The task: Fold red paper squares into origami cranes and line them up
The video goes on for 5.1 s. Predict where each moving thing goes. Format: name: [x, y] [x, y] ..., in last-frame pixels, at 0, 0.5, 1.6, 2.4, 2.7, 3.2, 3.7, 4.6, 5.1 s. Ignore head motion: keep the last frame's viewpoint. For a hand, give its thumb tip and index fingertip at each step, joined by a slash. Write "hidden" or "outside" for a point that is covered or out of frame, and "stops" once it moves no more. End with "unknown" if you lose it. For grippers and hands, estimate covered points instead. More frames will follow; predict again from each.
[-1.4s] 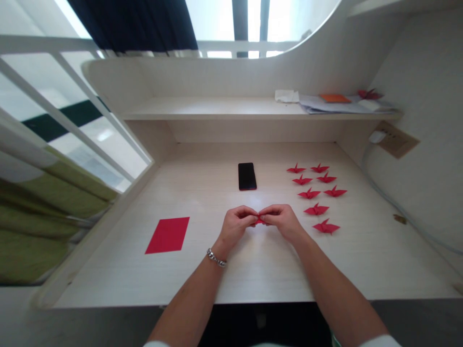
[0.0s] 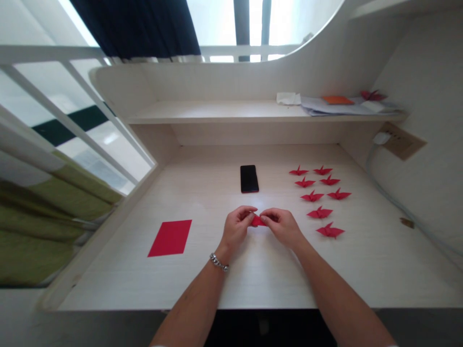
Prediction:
partly folded red origami crane: [257, 221] [260, 220] [260, 216] [261, 208] [260, 209] [260, 207] [259, 208] [261, 205] [266, 208]
left hand: [257, 214]/[257, 211] [260, 217]/[255, 211] [257, 213]/[252, 203] [261, 215]/[259, 213] [259, 214]/[258, 214] [260, 214]/[259, 212] [260, 215]/[260, 213] [259, 216]/[265, 212] [261, 216]/[260, 211]
right hand: [262, 218]/[259, 217] [264, 218]/[262, 219] [262, 215]/[263, 219] [264, 211]/[263, 206] [264, 212]/[264, 210] [264, 213]/[263, 213] [264, 214]/[263, 214] [261, 212]/[260, 208] [268, 206]/[267, 206]

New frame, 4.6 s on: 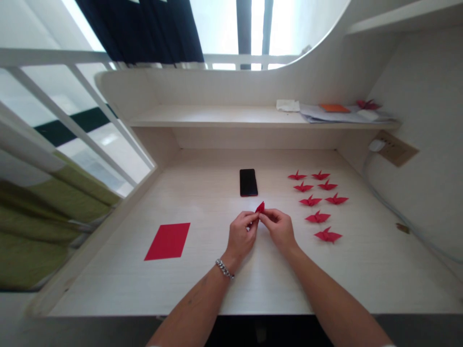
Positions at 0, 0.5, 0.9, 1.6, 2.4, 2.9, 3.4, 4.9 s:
partly folded red origami crane: [260, 209] [265, 212] [262, 214] [261, 217] [259, 220] [260, 225] [261, 227] [261, 231]
left hand: [259, 220]/[264, 216] [260, 220]/[260, 215] [261, 219]/[264, 216] [258, 218]/[259, 216] [258, 218]/[255, 209] [261, 220]/[259, 214] [264, 224]/[260, 215] [266, 228]/[261, 217]
right hand: [261, 216]/[259, 212] [267, 210]/[266, 211] [263, 214]/[262, 214] [262, 216]/[261, 215] [261, 217]/[259, 215] [261, 216]/[260, 215] [261, 217]/[261, 215] [265, 221]/[264, 221]

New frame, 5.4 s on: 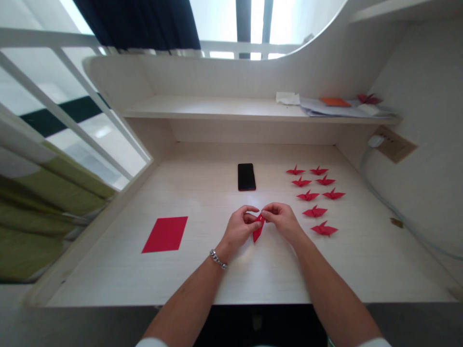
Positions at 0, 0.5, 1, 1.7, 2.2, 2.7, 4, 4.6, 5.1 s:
partly folded red origami crane: [258, 227] [258, 226] [258, 229] [258, 226] [258, 221] [255, 216] [256, 209] [258, 212] [259, 214]
left hand: [264, 224]/[258, 212] [264, 223]/[257, 211] [265, 225]/[259, 213] [265, 221]/[257, 210] [259, 214]/[255, 210] [255, 210]/[250, 209] [258, 215]/[254, 208] stops
right hand: [261, 213]/[263, 213] [263, 208]/[264, 203] [259, 216]/[260, 215] [259, 214]/[261, 207] [257, 217]/[259, 218] [255, 213]/[256, 212] [259, 212]/[261, 208] [260, 216]/[260, 213] [262, 213]/[261, 212]

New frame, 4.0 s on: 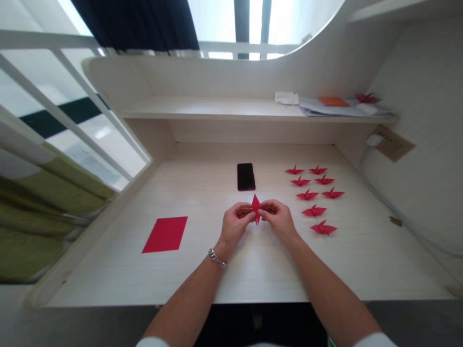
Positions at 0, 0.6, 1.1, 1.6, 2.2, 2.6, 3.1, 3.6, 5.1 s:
partly folded red origami crane: [255, 208] [258, 212] [258, 214] [257, 213] [257, 213] [257, 213] [257, 214] [258, 212] [259, 222]
left hand: [258, 214]/[253, 207] [258, 216]/[256, 213] [257, 217]/[256, 214] [257, 215]/[253, 211] [256, 212]/[253, 210] [257, 212]/[255, 210] [257, 212]/[254, 209] [257, 212]/[250, 206] [257, 219]/[258, 215]

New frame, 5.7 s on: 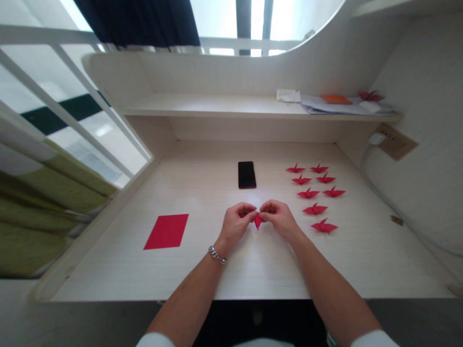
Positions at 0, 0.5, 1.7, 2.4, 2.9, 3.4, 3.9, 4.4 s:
partly folded red origami crane: [258, 220] [259, 213] [257, 211] [255, 204] [256, 204] [259, 210] [261, 215] [263, 217]

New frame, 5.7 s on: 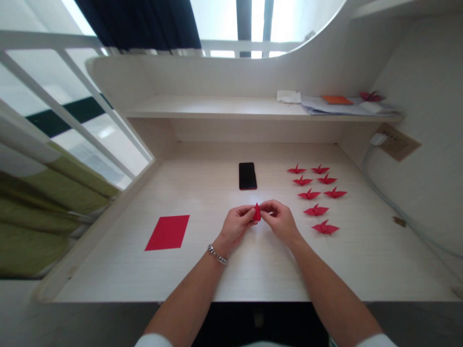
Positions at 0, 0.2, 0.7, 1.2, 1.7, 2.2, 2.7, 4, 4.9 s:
left hand: [257, 210]/[260, 209] [258, 211]/[259, 208] [259, 213]/[259, 210] [261, 215]/[261, 213] [259, 213]/[259, 210] [262, 215]/[261, 213] [259, 211]/[257, 210] [257, 212]/[251, 207] [257, 211]/[251, 206]

